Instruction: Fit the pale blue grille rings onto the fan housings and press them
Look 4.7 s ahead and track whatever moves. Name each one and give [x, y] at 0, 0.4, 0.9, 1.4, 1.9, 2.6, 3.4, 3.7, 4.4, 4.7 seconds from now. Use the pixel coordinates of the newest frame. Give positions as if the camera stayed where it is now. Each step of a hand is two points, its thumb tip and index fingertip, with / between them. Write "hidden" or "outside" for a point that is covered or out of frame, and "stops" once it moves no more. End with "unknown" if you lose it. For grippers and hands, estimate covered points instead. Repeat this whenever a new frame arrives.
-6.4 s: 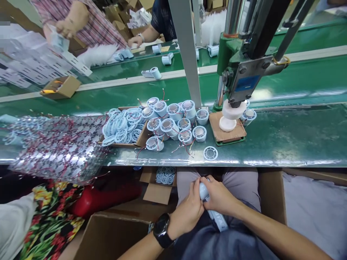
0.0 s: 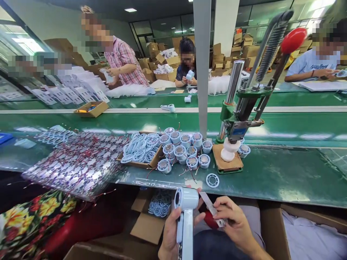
pale blue handheld fan housing: [187, 200] [195, 199] [196, 208] [197, 212] [197, 212] [196, 216] [196, 215] [194, 217] [196, 215] [196, 211]
thin flat metal pry tool: [210, 207] [213, 212] [211, 205] [210, 211] [209, 210] [210, 214] [209, 215] [209, 216] [207, 221] [210, 215]
pale blue grille ring: [178, 199] [187, 197] [195, 213] [197, 221] [196, 220] [196, 225] [195, 223] [193, 226] [194, 225] [194, 220]
left hand: [184, 207]/[190, 186] [190, 203]/[195, 186] [204, 224]/[194, 194] [208, 227]/[192, 199] [208, 226]/[192, 198] [206, 229]/[190, 201] [206, 227]/[189, 199] [202, 234]/[190, 200] [206, 241]/[194, 200] [206, 234]/[194, 197]
right hand: [214, 219]/[211, 220] [212, 211]/[210, 202] [213, 202]/[209, 208] [207, 211]/[206, 214] [210, 208]/[205, 211] [209, 211]/[206, 217] [208, 215]/[207, 222] [210, 217]/[206, 223] [207, 223]/[207, 230] [211, 216]/[210, 222]

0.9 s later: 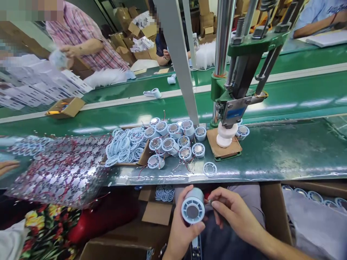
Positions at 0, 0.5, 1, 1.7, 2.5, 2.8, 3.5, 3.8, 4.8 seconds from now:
pale blue handheld fan housing: [194, 205] [193, 211] [193, 212] [194, 214] [193, 213] [192, 214] [193, 214] [193, 210] hidden
thin flat metal pry tool: [209, 202] [208, 210] [206, 210] [208, 214] [207, 213] [207, 216] [206, 221] [208, 214] hidden
pale blue grille ring: [192, 210] [194, 221] [193, 222] [194, 224] [193, 222] [192, 224] [191, 226] [191, 220] hidden
left hand: [202, 223]/[191, 188] [206, 231]/[188, 195] [206, 229]/[188, 195] [204, 229]/[187, 197] [205, 228]/[186, 195] [201, 234]/[188, 195] [205, 244]/[191, 197] [204, 237]/[190, 193] unknown
right hand: [210, 201]/[208, 204] [205, 211]/[203, 214] [207, 207]/[202, 211] [206, 211]/[203, 218] [206, 214]/[206, 221] [208, 217]/[204, 225] [205, 223]/[205, 231] [209, 215]/[208, 221] [226, 83]/[227, 79]

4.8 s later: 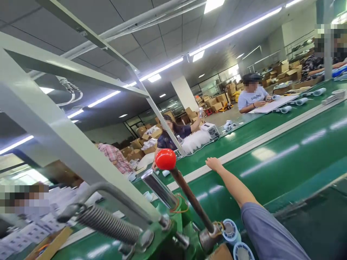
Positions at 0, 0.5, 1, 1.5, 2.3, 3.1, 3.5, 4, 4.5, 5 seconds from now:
right hand: [206, 168]/[206, 163] [210, 160]/[211, 157] [252, 170]/[261, 148] unknown

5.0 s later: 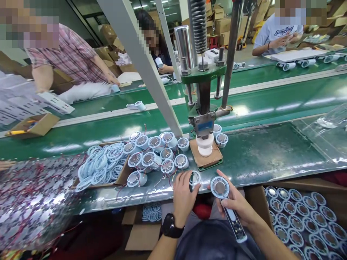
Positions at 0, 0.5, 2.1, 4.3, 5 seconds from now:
pale blue handheld fan housing: [220, 189] [206, 193] [194, 211] [270, 82] [227, 77]
pale blue grille ring: [194, 178] [205, 191] [193, 209] [267, 87] [224, 80]
left hand: [195, 182]/[191, 172] [206, 196]/[200, 178] [188, 194]/[199, 190] unknown
right hand: [220, 202]/[217, 172] [212, 187]/[205, 175] [198, 228]/[190, 189] [268, 80]/[266, 83] [224, 78]/[226, 78]

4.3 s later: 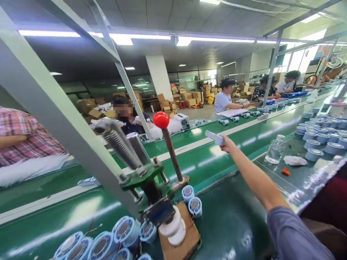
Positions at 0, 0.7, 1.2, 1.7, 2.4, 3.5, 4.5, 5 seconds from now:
pale blue handheld fan housing: [217, 139] [190, 135] [186, 142] hidden hidden hidden hidden hidden
pale blue grille ring: [219, 140] [189, 135] hidden hidden hidden hidden hidden hidden
right hand: [217, 136]/[218, 137] [189, 135]/[191, 134] [195, 181]/[193, 176] outside outside outside outside outside

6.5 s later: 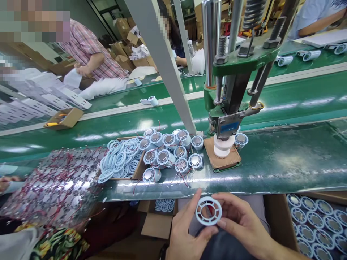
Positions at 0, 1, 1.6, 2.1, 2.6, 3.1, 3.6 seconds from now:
pale blue grille ring: [208, 211] [178, 201] [213, 185] [212, 185] [211, 147] [222, 148] hidden
round pale blue fan core with metal disc: [195, 162] [194, 162] [213, 187] [211, 186] [211, 150] [225, 151] hidden
left hand: [213, 226]/[198, 193] [181, 207]/[172, 191] [213, 192]/[211, 176] [214, 191]/[208, 176] [220, 152]/[211, 139] [230, 152]/[224, 142] unknown
right hand: [218, 223]/[213, 199] [192, 169]/[188, 159] [215, 191]/[215, 171] [218, 191]/[209, 173] unknown

